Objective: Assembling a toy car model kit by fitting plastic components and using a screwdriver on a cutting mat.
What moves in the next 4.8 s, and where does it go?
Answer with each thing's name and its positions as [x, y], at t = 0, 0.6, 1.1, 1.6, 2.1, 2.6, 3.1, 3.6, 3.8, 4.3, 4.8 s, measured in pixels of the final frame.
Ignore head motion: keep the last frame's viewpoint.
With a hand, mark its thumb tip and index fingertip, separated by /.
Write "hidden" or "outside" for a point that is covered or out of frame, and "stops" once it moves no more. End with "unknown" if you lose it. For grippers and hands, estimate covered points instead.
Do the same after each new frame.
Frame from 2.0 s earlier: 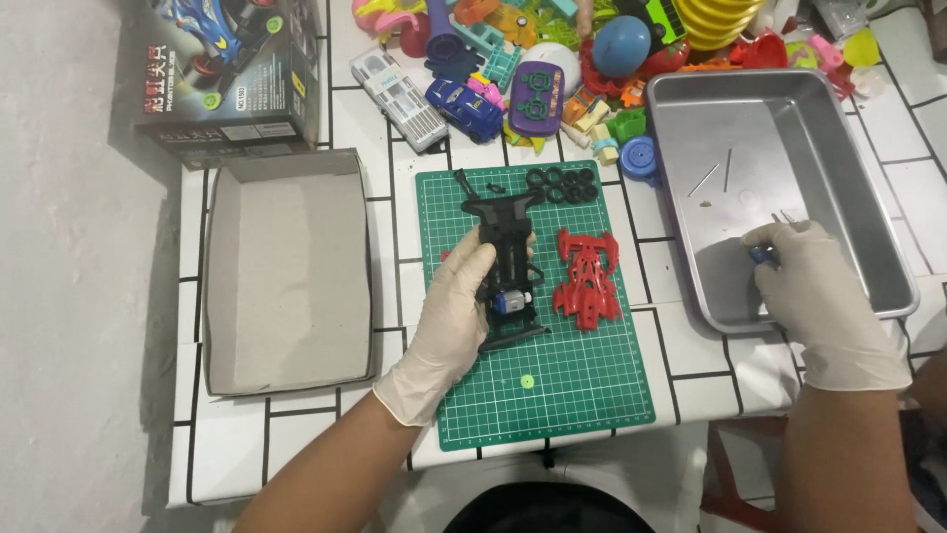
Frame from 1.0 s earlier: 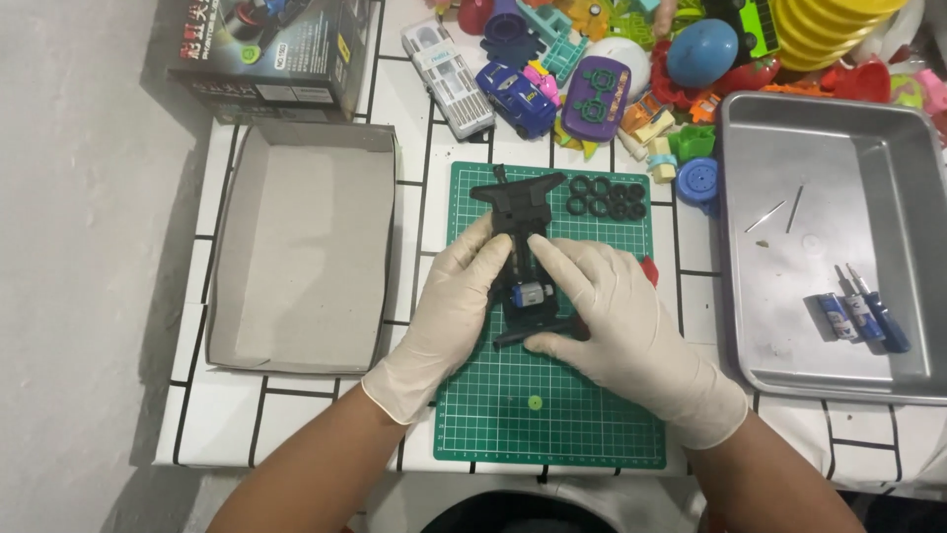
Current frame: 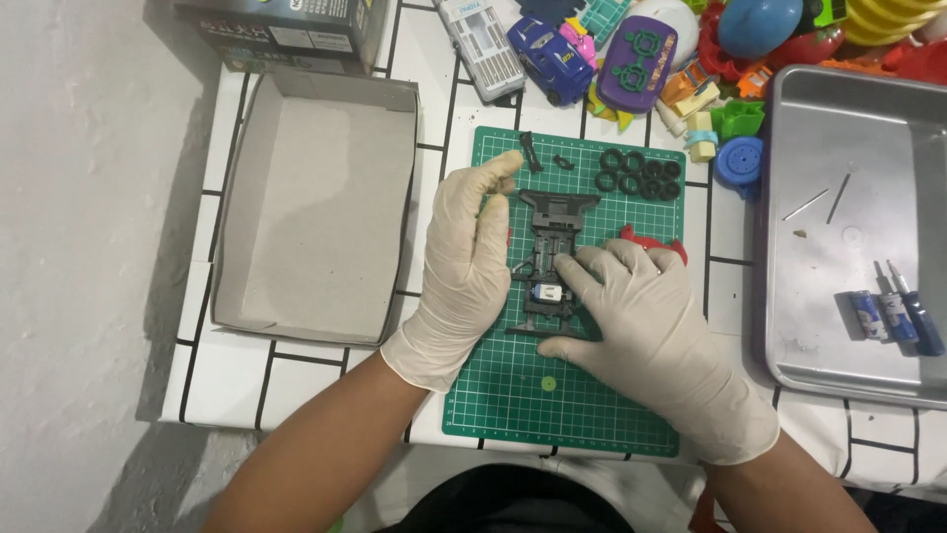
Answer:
small red roller: [500, 230] [500, 230] [500, 230] [500, 230] [500, 230] hidden hidden hidden [589, 231] [612, 239] [602, 204]
left hand: [494, 198]/[513, 159] [513, 203]/[539, 189] [529, 203]/[541, 187] [512, 180]/[534, 157] [485, 200]/[507, 145] [511, 221]/[514, 224] [495, 223]/[508, 243] [535, 200]/[539, 190] [589, 227]/[585, 193] [603, 233]/[609, 212] [560, 238]/[564, 218]
right hand: [542, 358]/[564, 262] [543, 354]/[560, 270] [546, 356]/[558, 271] [674, 236]/[660, 214] [699, 226]/[672, 213] [677, 224]/[650, 215] [662, 235]/[641, 227] [643, 238]/[637, 224] [583, 263]/[607, 226] [605, 247]/[619, 226] [602, 207]/[603, 189]

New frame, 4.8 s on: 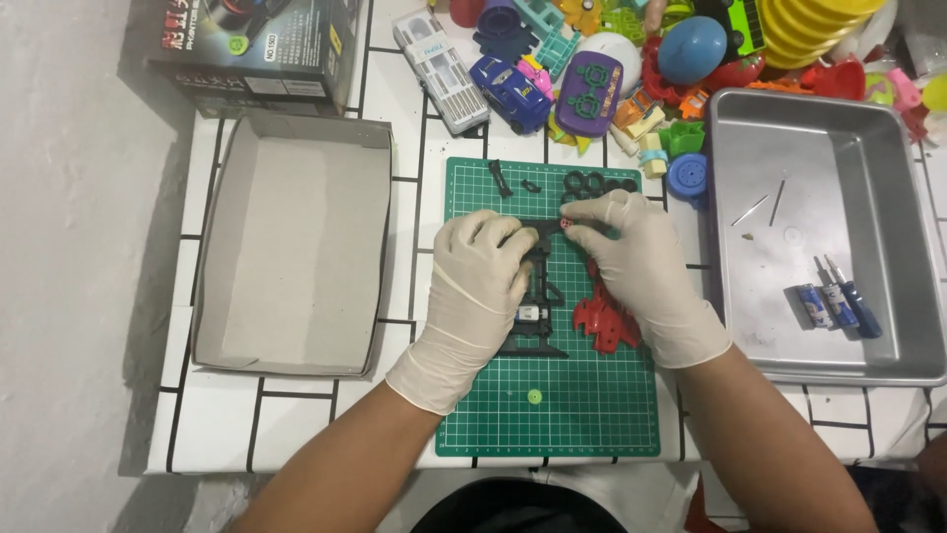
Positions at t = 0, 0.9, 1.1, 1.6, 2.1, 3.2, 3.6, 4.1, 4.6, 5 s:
right hand: [565, 226]/[565, 210] [575, 239]/[574, 230] [572, 228]/[568, 210] [560, 227]/[561, 217] [571, 234]/[565, 216] [565, 230]/[561, 212] [563, 229]/[560, 214] [564, 227]/[563, 211] [565, 226]/[561, 214] [576, 227]/[575, 207]

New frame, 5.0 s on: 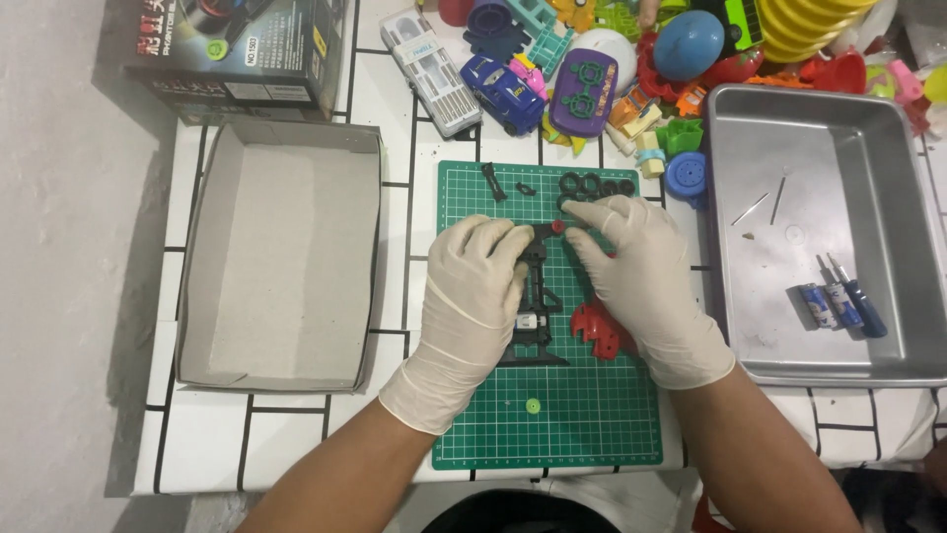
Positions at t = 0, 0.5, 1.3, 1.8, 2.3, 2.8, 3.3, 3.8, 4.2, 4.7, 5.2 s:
left hand: [520, 256]/[531, 233] [423, 289]/[389, 251] [427, 285]/[392, 243] [545, 278]/[551, 254] [550, 267]/[549, 263] [551, 263]/[552, 268] [544, 249]/[547, 225] [526, 270]/[527, 203] [518, 273]/[529, 204] [522, 281]/[538, 217] [521, 282]/[536, 220]
right hand: [574, 231]/[572, 211] [497, 292]/[490, 286] [468, 301]/[478, 298] [558, 265]/[561, 264] [547, 273]/[551, 265] [542, 277]/[550, 271] [562, 250]/[568, 250] [574, 230]/[581, 223] [571, 231]/[573, 228] stops

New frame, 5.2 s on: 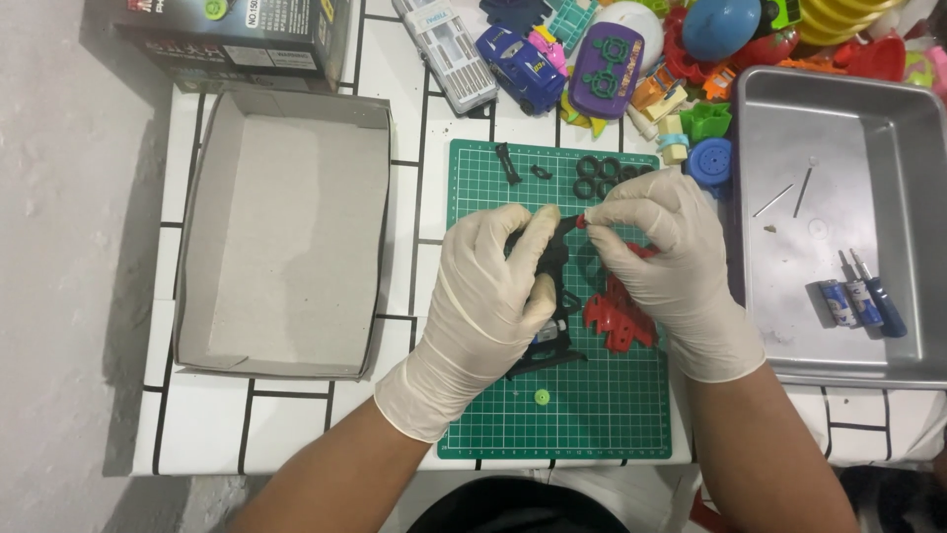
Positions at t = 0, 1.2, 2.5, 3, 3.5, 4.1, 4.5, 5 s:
black toy car chassis: [556, 290] [558, 301] [556, 299] [560, 301] [554, 295] [551, 323] [557, 305] [549, 339]
left hand: [533, 272]/[553, 207] [524, 278]/[555, 198] [530, 272]/[551, 194] [532, 275]/[562, 198] [544, 268]/[557, 194] [576, 249]/[563, 236] [565, 253]/[559, 262] [563, 256]/[564, 261]
right hand: [589, 218]/[588, 215] [582, 217]/[590, 221] [586, 230]/[588, 216] [590, 222]/[589, 223] [647, 189]/[633, 170] [550, 270]/[537, 193] [527, 297]/[536, 199] [535, 261]/[541, 259]

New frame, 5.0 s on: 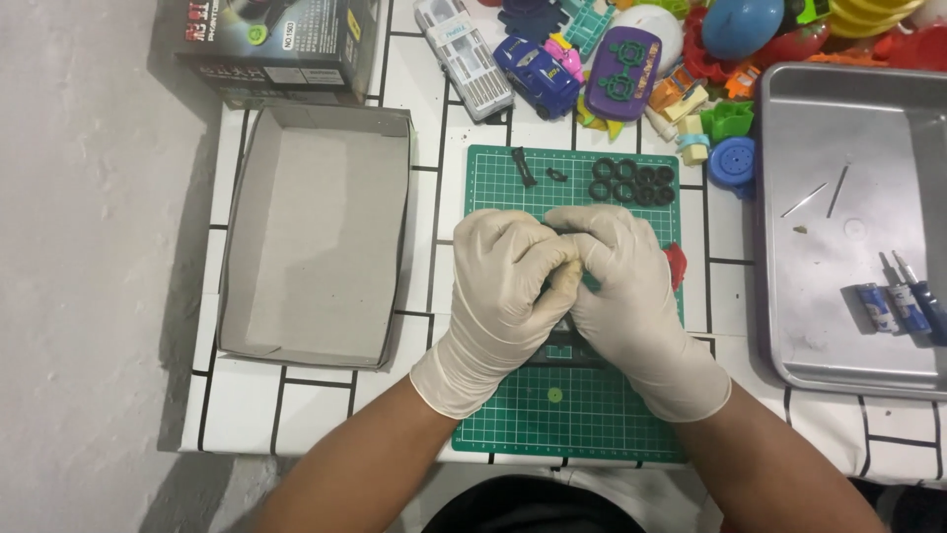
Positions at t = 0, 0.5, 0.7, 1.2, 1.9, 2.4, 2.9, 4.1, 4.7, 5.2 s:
black toy car chassis: [562, 338] [564, 326] [564, 318] [558, 313] [558, 298] stops
small red roller: hidden hidden hidden hidden [494, 254] [494, 254] hidden [539, 207] [521, 223] [516, 225]
left hand: [573, 254]/[572, 259] [580, 248]/[576, 244] [576, 253]/[565, 235] [566, 246]/[563, 214] [551, 262]/[526, 180] [438, 275]/[459, 177] [470, 227]/[485, 189] [517, 214]/[519, 199] [552, 269]/[486, 174] [551, 271]/[488, 176]
right hand: [549, 260]/[553, 258] [549, 269]/[540, 250] [569, 270]/[551, 198] [559, 266]/[549, 242] [573, 271]/[539, 230] [507, 255]/[507, 243] [510, 248]/[517, 245] [539, 209]/[540, 195] [527, 223]/[526, 219] [526, 223]/[521, 225]

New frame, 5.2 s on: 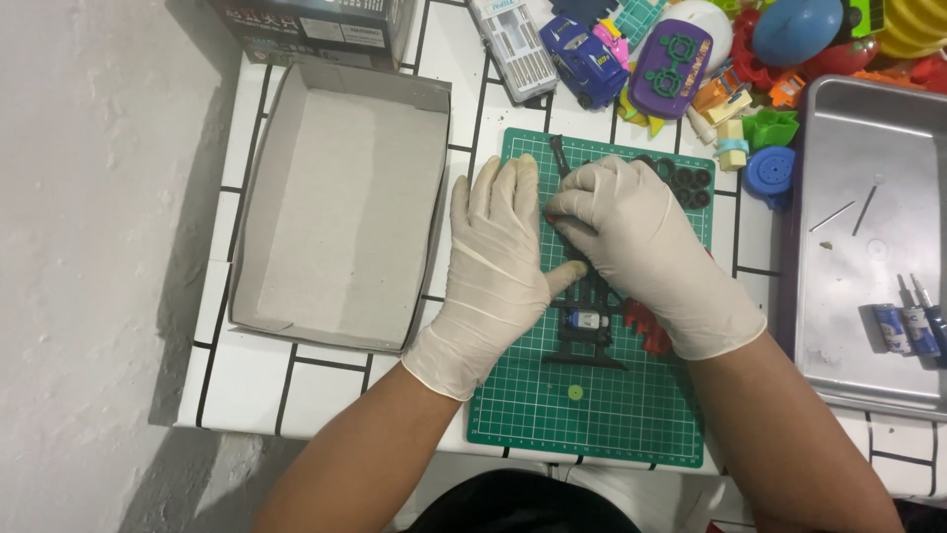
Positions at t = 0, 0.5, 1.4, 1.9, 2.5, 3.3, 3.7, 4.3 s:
black toy car chassis: [586, 299] [587, 297] [593, 293] [593, 293] [593, 293] [597, 294] [602, 286] [593, 295]
left hand: [584, 266]/[531, 162] [586, 265]/[532, 158] [553, 218]/[515, 126] [517, 236]/[468, 148] [509, 218]/[525, 173] [590, 270]/[584, 260] [603, 333]/[606, 268] [591, 346]/[585, 283]
right hand: [561, 215]/[556, 216] [562, 228]/[568, 218] [579, 215]/[578, 213] [534, 300]/[534, 293] [552, 261]/[549, 255] [597, 198]/[603, 197] [575, 197]/[573, 193] [562, 201]/[557, 202]

